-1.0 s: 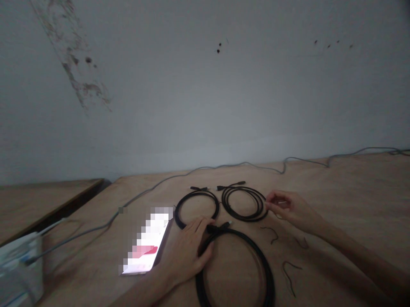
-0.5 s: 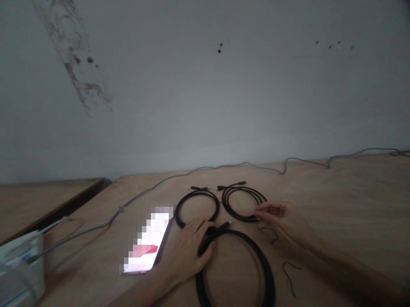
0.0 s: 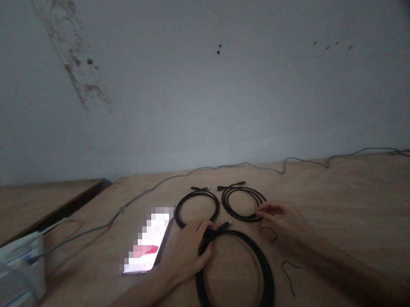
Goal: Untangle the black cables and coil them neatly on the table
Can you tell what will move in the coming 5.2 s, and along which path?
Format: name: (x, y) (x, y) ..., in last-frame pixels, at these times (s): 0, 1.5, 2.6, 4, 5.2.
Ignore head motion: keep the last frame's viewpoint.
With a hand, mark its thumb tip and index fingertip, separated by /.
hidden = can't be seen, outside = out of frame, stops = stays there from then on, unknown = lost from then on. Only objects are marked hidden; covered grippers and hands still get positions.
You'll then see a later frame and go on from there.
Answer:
thin black twist tie: (260, 220) (251, 231) (249, 241) hidden hidden
left hand: (209, 245)/(216, 229) (208, 239)/(214, 227) (208, 239)/(215, 229) (217, 235)/(217, 228) (215, 231)/(214, 230)
right hand: (256, 212)/(257, 214) (250, 226)/(252, 231) (252, 240)/(243, 233) (248, 228)/(245, 232) (250, 239)/(239, 240)

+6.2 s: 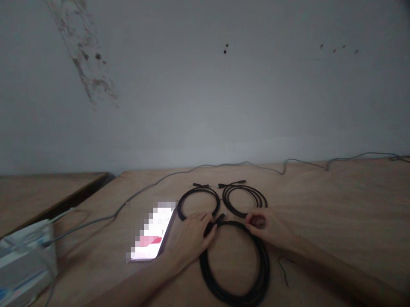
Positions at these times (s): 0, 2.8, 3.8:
left hand: (216, 225)/(215, 225) (216, 230)/(225, 220) (216, 230)/(225, 222)
right hand: (247, 225)/(246, 227) (257, 230)/(259, 233) (251, 225)/(246, 229)

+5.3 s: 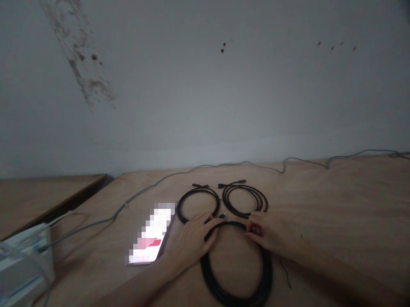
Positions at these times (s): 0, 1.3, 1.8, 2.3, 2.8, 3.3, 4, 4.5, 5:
right hand: (250, 234)/(249, 234) (247, 230)/(255, 232) (251, 227)/(254, 235) (251, 228)/(254, 232) (253, 227)/(254, 232) (253, 227)/(254, 229) (252, 230)/(247, 225) (250, 224)/(253, 228) (248, 223)/(250, 229)

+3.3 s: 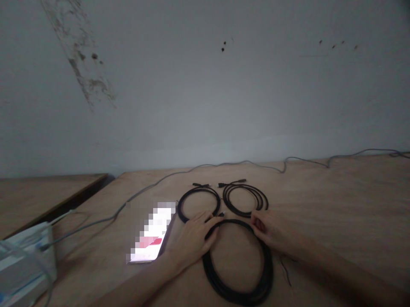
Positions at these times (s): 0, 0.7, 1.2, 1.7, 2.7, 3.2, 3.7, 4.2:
right hand: (254, 226)/(254, 229) (252, 229)/(247, 225) (251, 223)/(253, 228) (248, 222)/(251, 229) (259, 227)/(244, 227) (255, 226)/(243, 225) (252, 228)/(246, 227) (250, 224)/(253, 225)

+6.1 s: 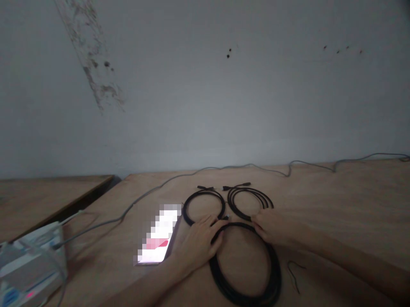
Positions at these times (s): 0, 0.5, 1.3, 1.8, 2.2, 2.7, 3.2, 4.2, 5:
right hand: (256, 225)/(257, 230) (246, 224)/(263, 237) (262, 231)/(252, 231) (264, 233)/(253, 230) (261, 233)/(253, 234) (258, 229)/(252, 230) (259, 231)/(254, 234) (258, 228)/(255, 235) (258, 226)/(251, 230)

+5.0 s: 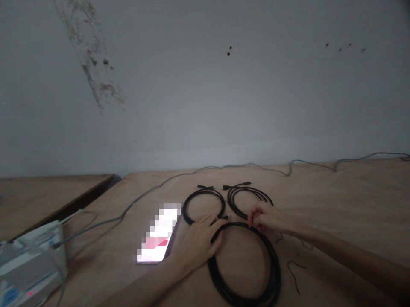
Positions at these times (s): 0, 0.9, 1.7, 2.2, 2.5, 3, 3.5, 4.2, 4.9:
large thick black cable coil: (245, 265) (244, 267) (243, 267) (244, 267) (244, 267) (240, 268) (245, 272) (239, 254) (242, 265)
thin black twist tie: hidden hidden hidden hidden (253, 225) (245, 226) (241, 228) hidden hidden
left hand: (222, 234)/(230, 224) (219, 234)/(229, 223) (220, 234)/(230, 223) (219, 235)/(228, 224) (219, 235)/(228, 225) (210, 238)/(214, 232) (216, 238)/(208, 245) (217, 236)/(215, 240) (218, 234)/(218, 227)
right hand: (257, 226)/(250, 230) (258, 232)/(248, 234) (254, 231)/(249, 235) (252, 228)/(246, 228) (253, 213)/(254, 220) (267, 218)/(271, 221) (269, 226)/(273, 229) (268, 217)/(264, 213) (266, 223)/(268, 228)

